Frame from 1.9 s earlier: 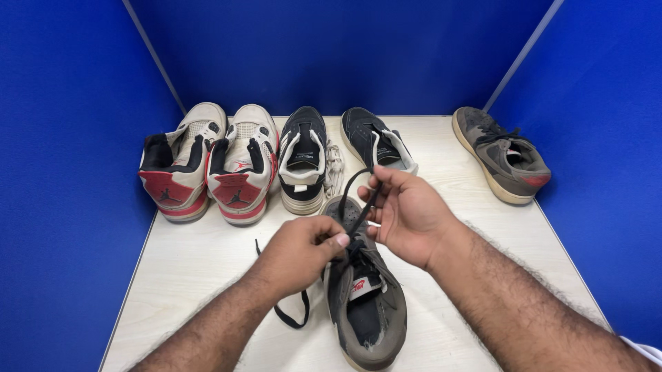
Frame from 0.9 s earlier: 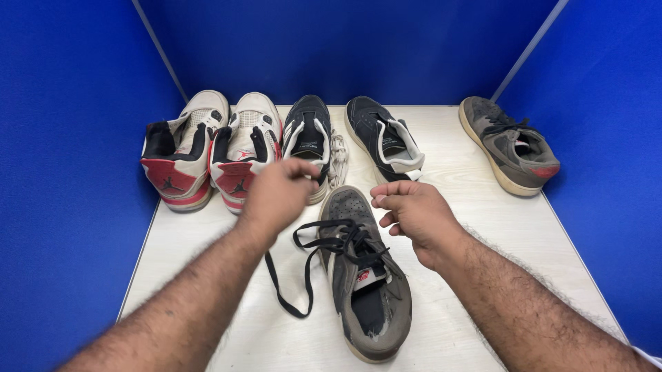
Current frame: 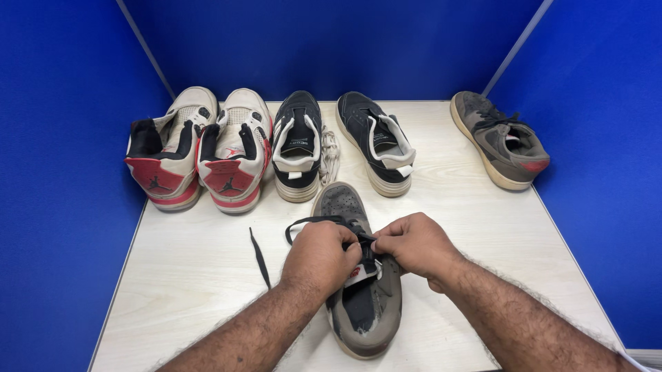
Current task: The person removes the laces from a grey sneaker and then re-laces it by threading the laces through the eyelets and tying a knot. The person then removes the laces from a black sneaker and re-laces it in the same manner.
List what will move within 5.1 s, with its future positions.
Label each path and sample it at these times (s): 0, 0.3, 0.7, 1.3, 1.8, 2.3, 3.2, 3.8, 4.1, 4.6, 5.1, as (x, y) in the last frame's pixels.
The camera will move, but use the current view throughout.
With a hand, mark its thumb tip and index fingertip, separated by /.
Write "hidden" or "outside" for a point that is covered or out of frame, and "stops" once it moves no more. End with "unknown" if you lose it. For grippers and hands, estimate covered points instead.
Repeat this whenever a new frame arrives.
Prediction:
grey sneaker: (357, 271) (360, 269) (358, 270) (363, 270) (355, 265) (355, 265) (340, 262) (334, 267) (335, 276) stops
black shoelace: (346, 227) (357, 228) (356, 229) (365, 235) (355, 235) (346, 231) (338, 227) (336, 232) (341, 232) (341, 214) (344, 239)
left hand: (356, 251)/(354, 251) (362, 237)/(361, 236) (363, 252)/(358, 254) (361, 258)/(335, 220) (323, 243)/(307, 216) (320, 240)/(313, 242) (321, 234)/(315, 235) (321, 241)/(294, 235) (320, 227)/(307, 198) (308, 190)/(313, 214) (340, 213)/(345, 207)
right hand: (377, 245)/(374, 247) (385, 244)/(377, 245) (382, 243)/(375, 246) (438, 216)/(434, 216) (404, 222)/(405, 202) (393, 218)/(392, 216) (371, 238)/(371, 236) (357, 250)/(379, 233) (366, 213)/(365, 223) (416, 191)/(396, 186) (359, 216)/(349, 189)

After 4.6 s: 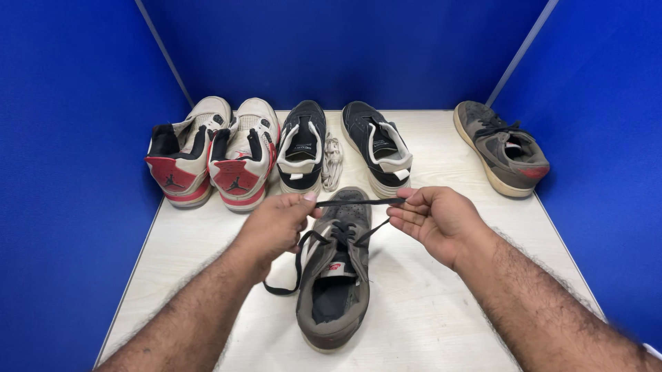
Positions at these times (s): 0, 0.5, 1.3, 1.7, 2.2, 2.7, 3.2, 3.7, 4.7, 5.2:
grey sneaker: (334, 269) (334, 269) (352, 275) (348, 276) (345, 274) stops
black shoelace: (343, 219) (342, 242) (346, 243) (344, 242) (324, 245) (325, 244) (326, 248) (336, 244) (297, 253) (318, 246)
left hand: (313, 196)/(318, 218) (342, 216)/(347, 211) (341, 264)/(342, 258) (338, 258)/(335, 252) (251, 233)/(252, 235) (315, 260)/(313, 244) (296, 265)/(295, 277) (315, 236)/(311, 245) (324, 210)/(328, 214) (320, 185)/(320, 192)
right hand: (414, 198)/(396, 194) (359, 219)/(350, 195) (358, 253)/(364, 255) (344, 259)/(344, 258) (364, 263)/(388, 230) (356, 263)/(377, 228) (362, 262)/(375, 233) (364, 248)/(367, 232) (306, 243)/(306, 256) (386, 217)/(380, 213)

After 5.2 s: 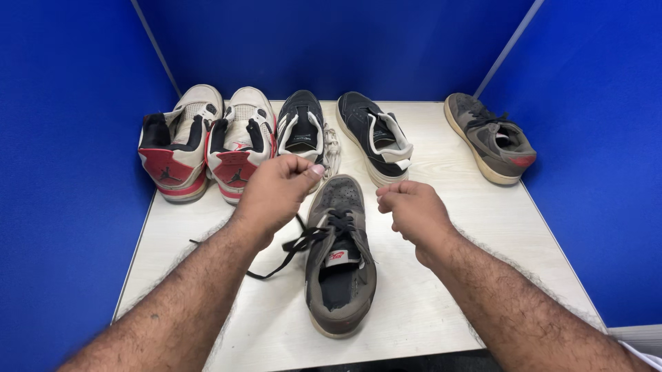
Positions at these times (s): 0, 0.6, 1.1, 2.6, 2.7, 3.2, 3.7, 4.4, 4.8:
black shoelace: (319, 231) (336, 225) (336, 226) (357, 227) (356, 226) (357, 229) (350, 227) (344, 231) (353, 236)
left hand: (318, 171)/(318, 179) (332, 232)/(327, 234) (330, 235)/(327, 232) (357, 242)/(355, 247) (358, 240)/(355, 245) (351, 247)/(337, 220) (319, 232)/(310, 215) (316, 234)/(312, 235) (339, 246)/(339, 240)
right hand: (383, 203)/(376, 199) (345, 223)/(346, 221) (348, 212)/(345, 220) (368, 256)/(372, 250) (369, 247)/(369, 247) (403, 219)/(400, 222) (426, 210)/(433, 194) (385, 251)/(389, 260) (367, 245)/(369, 249)

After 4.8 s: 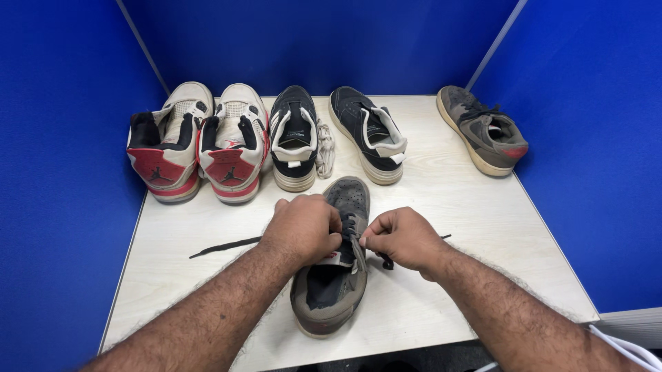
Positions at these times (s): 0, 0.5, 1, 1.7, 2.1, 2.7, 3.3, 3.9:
black shoelace: (348, 234) (343, 230) (340, 229) (343, 230) (341, 228) (335, 209) (352, 201) (344, 213)
left hand: (334, 244)/(334, 237) (333, 229)/(325, 221) (320, 225)/(312, 234) (318, 229)/(329, 233) (329, 223)/(332, 231) (333, 171)/(339, 183) (357, 221)/(347, 223) (335, 214)/(314, 218)
right hand: (362, 241)/(364, 246) (389, 254)/(389, 243) (366, 233)/(372, 250) (379, 223)/(376, 239) (363, 227)/(365, 275) (343, 202)/(334, 201) (354, 175)/(348, 194) (372, 183)/(359, 193)

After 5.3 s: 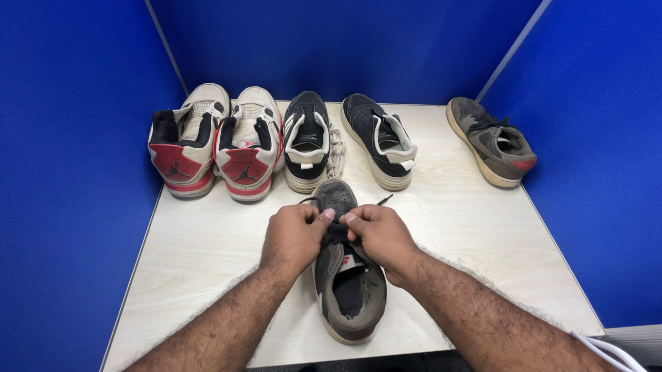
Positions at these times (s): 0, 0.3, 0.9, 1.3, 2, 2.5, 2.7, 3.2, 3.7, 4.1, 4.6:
black shoelace: (337, 227) (347, 232) (349, 227) (352, 226) (357, 229) (354, 225) (348, 224) (350, 223) (342, 220) (344, 217) (360, 225)
left hand: (331, 215)/(322, 235) (365, 198)/(359, 208) (336, 235)/(341, 183) (360, 237)/(359, 211) (355, 239)/(354, 235) (347, 223)/(345, 225) (346, 223)/(350, 227) (340, 228)/(336, 233) (269, 211)/(250, 217) (297, 165)/(284, 165) (351, 229)/(350, 225)
right hand: (348, 215)/(341, 227) (346, 223)/(341, 238) (354, 210)/(354, 232) (362, 213)/(360, 229) (365, 212)/(363, 225) (367, 217)/(377, 221) (353, 239)/(357, 229) (368, 221)/(370, 227) (371, 219)/(368, 233) (365, 220)/(368, 225) (370, 219)/(374, 224)

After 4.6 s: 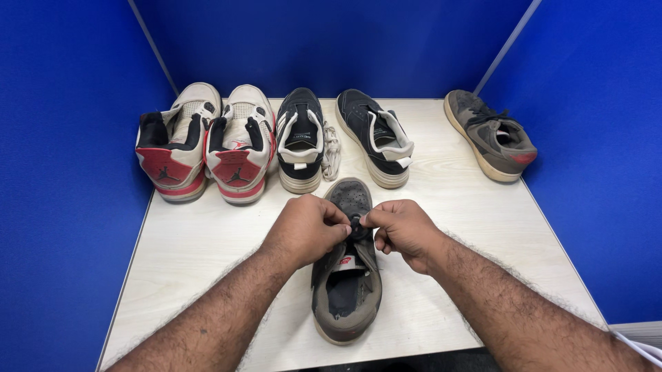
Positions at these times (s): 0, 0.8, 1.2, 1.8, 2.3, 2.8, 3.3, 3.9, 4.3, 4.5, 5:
left hand: (346, 232)/(346, 228) (344, 243)/(339, 242) (350, 240)/(343, 242) (353, 243)/(343, 250) (354, 236)/(341, 218) (366, 239)/(361, 224) (342, 217)/(339, 196) (353, 226)/(342, 229) (333, 240)/(326, 233) (342, 239)/(328, 237) (334, 216)/(320, 242)
right hand: (366, 221)/(369, 227) (360, 231)/(361, 226) (354, 219)/(359, 222) (369, 234)/(367, 229) (365, 250)/(369, 251) (368, 241)/(371, 252) (368, 230)/(371, 245) (367, 238)/(367, 235) (377, 240)/(368, 233) (374, 232)/(366, 230) (364, 235)/(362, 230)

